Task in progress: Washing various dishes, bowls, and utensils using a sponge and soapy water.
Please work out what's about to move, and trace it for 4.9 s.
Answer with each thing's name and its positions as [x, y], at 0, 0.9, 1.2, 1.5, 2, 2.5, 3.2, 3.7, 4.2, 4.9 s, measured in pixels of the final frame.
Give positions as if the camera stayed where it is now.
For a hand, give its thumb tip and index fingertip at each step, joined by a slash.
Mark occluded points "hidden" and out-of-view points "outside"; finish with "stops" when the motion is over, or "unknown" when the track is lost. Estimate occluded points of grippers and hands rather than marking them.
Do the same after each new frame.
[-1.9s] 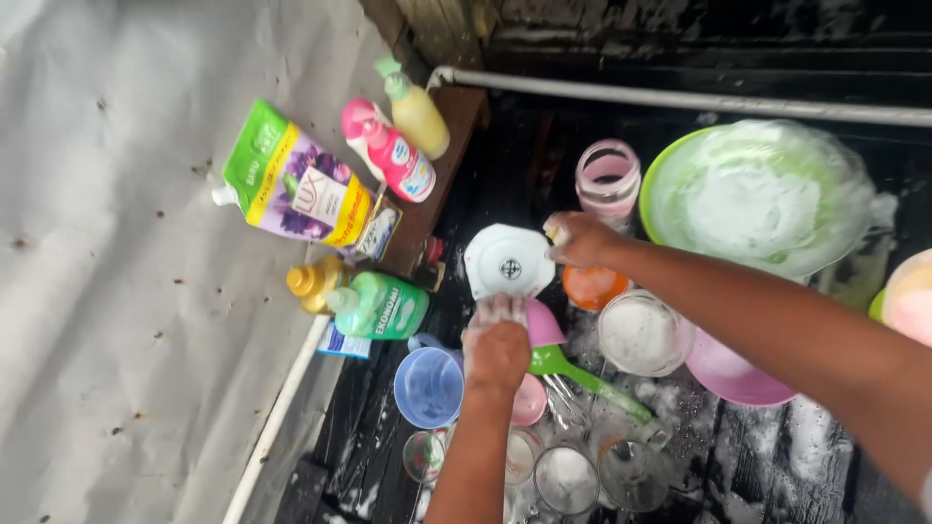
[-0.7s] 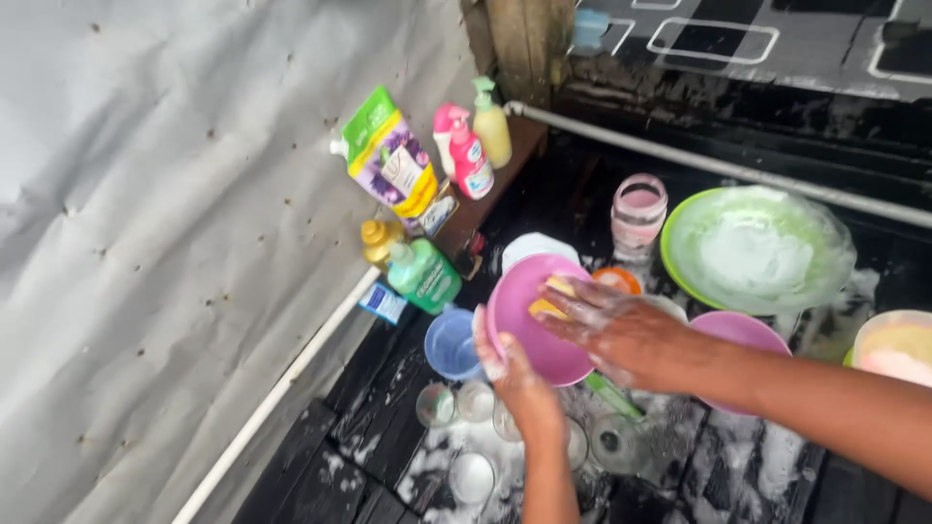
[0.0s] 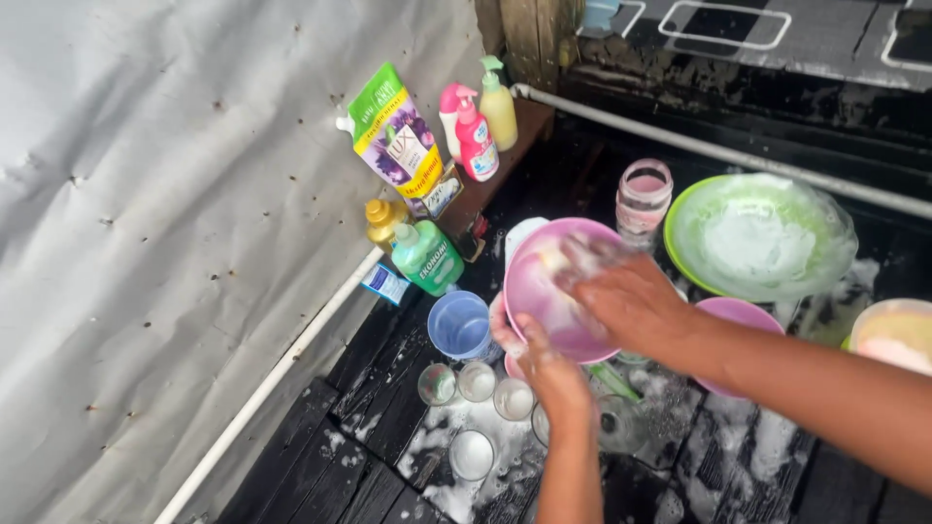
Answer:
pink plastic bowl: [568, 290] [572, 310] [563, 317] [558, 292] [570, 303] [567, 284] [559, 290] [563, 292] [602, 327] [631, 320]
yellow sponge: [555, 262] [577, 306] [561, 321] [555, 312] [563, 310] [567, 288] [544, 280] [535, 278] [629, 241] [581, 251]
left hand: [520, 311]/[507, 294] [521, 291]/[514, 280] [511, 326]/[489, 298] [576, 326]/[502, 307] [526, 317]/[493, 300] [511, 332]/[507, 311] [541, 311]/[503, 296] [529, 313]/[501, 294] [561, 337]/[569, 357] [574, 300]/[579, 343]
right hand: [583, 308]/[563, 283] [626, 347]/[579, 347] [610, 371]/[563, 345] [576, 394]/[562, 363] [597, 360]/[564, 343] [611, 335]/[567, 327] [599, 353]/[537, 309] [596, 388]/[532, 300] [660, 280]/[656, 242] [669, 230]/[611, 255]

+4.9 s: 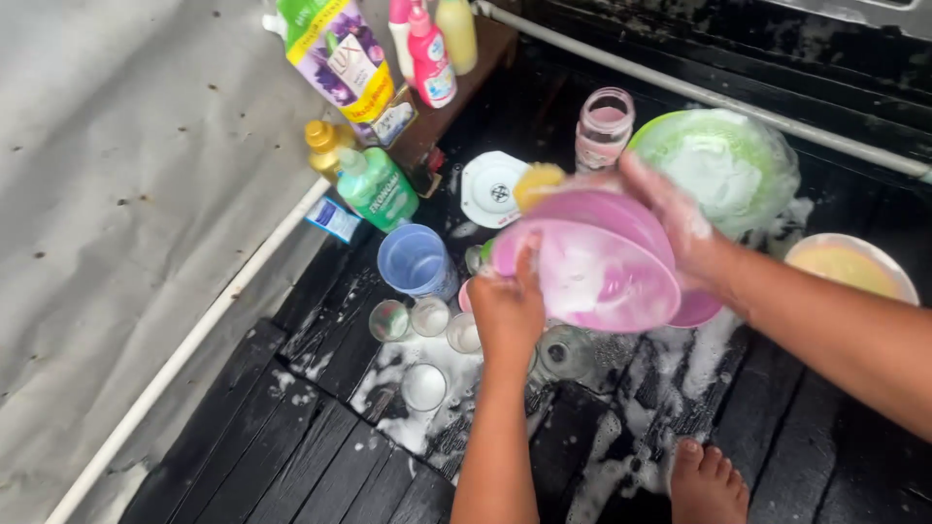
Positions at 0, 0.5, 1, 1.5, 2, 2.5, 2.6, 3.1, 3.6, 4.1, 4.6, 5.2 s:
pink plastic bowl: [590, 262] [703, 242] [712, 296] stops
yellow sponge: [540, 186] [789, 229] [772, 248] [629, 247] [623, 264] [490, 256] [535, 267] [534, 304] [584, 294] [646, 267] [611, 268] [612, 271]
green plastic ladle: [481, 256] [481, 256] [481, 256] [559, 272] [543, 163] [433, 246] [442, 278] [450, 282] [506, 265] [541, 254] [570, 291] [570, 291]
left hand: [533, 243]/[537, 289] [641, 259]/[613, 236] [527, 265]/[529, 252] [550, 297]/[550, 290] [522, 218]/[522, 223] [443, 251]/[446, 239] [417, 272]/[434, 267] [469, 282]/[494, 259] [537, 258]/[533, 262] [549, 246]/[529, 255] [535, 311]/[527, 309] [532, 299]/[515, 302]
right hand: [635, 162]/[573, 191] [730, 233]/[740, 215] [742, 276]/[768, 254] [634, 266]/[609, 242] [638, 269]/[611, 263] [543, 299]/[512, 279] [570, 319]/[546, 299] [550, 345]/[535, 319] [572, 309]/[565, 287] [645, 260]/[640, 253] [621, 277]/[604, 261] [604, 272]/[596, 271]

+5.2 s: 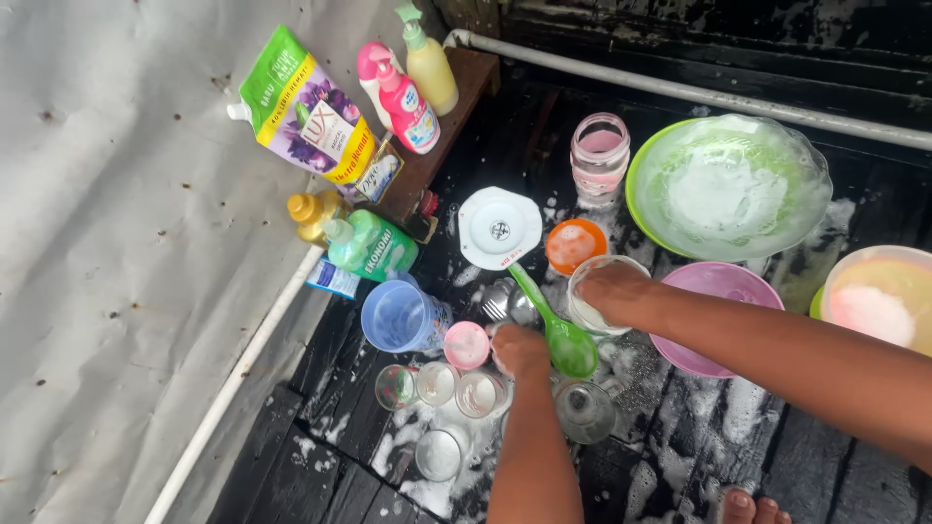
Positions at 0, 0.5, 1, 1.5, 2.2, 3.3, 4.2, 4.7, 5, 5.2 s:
yellow sponge: [600, 304] [601, 307] [587, 275] [526, 325] [571, 274] [768, 397] [589, 298] [572, 271] [558, 250] [550, 238]
metal fork: [497, 314] [502, 317] [521, 330] [517, 345] [546, 329] [684, 332] [701, 349] stops
left hand: [525, 329]/[510, 333] [525, 332]/[514, 335] [508, 304]/[516, 302] [540, 324]/[553, 309] [567, 337]/[580, 338] [714, 334]/[706, 326] [513, 320]/[505, 321] [482, 343]/[476, 346] [513, 335]/[514, 333] [515, 311]/[522, 302]
right hand: [594, 301]/[586, 300] [625, 330]/[585, 300] [606, 309]/[583, 257] [540, 346]/[504, 324] [570, 276]/[566, 257] [752, 390]/[734, 369] [597, 308]/[568, 279] [602, 310]/[581, 296] [626, 289]/[604, 265] [576, 281]/[542, 236]

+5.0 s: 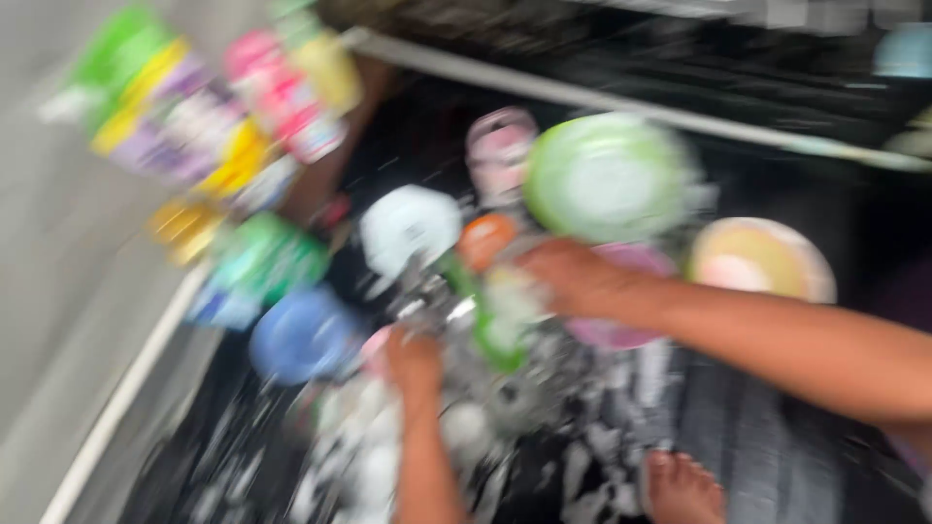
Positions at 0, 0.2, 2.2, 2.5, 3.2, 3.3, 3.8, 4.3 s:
yellow sponge: [470, 278] [460, 268] hidden [706, 308] [480, 325] [481, 352] [564, 324] [548, 346]
metal spoon: [412, 291] [408, 294] [595, 367] [595, 367] [595, 367] [595, 367] hidden hidden
metal spoon with patterned handle: hidden hidden hidden hidden [483, 343] [485, 309] [587, 392] [581, 417]
left hand: [436, 367]/[437, 365] [434, 345]/[441, 332] [443, 341]/[435, 340] [441, 335]/[434, 339] [485, 354]/[492, 349] [492, 359]/[499, 363] [575, 416]/[584, 396] [591, 455]/[589, 432]
right hand: [540, 305]/[516, 284] [492, 308]/[452, 267] unknown

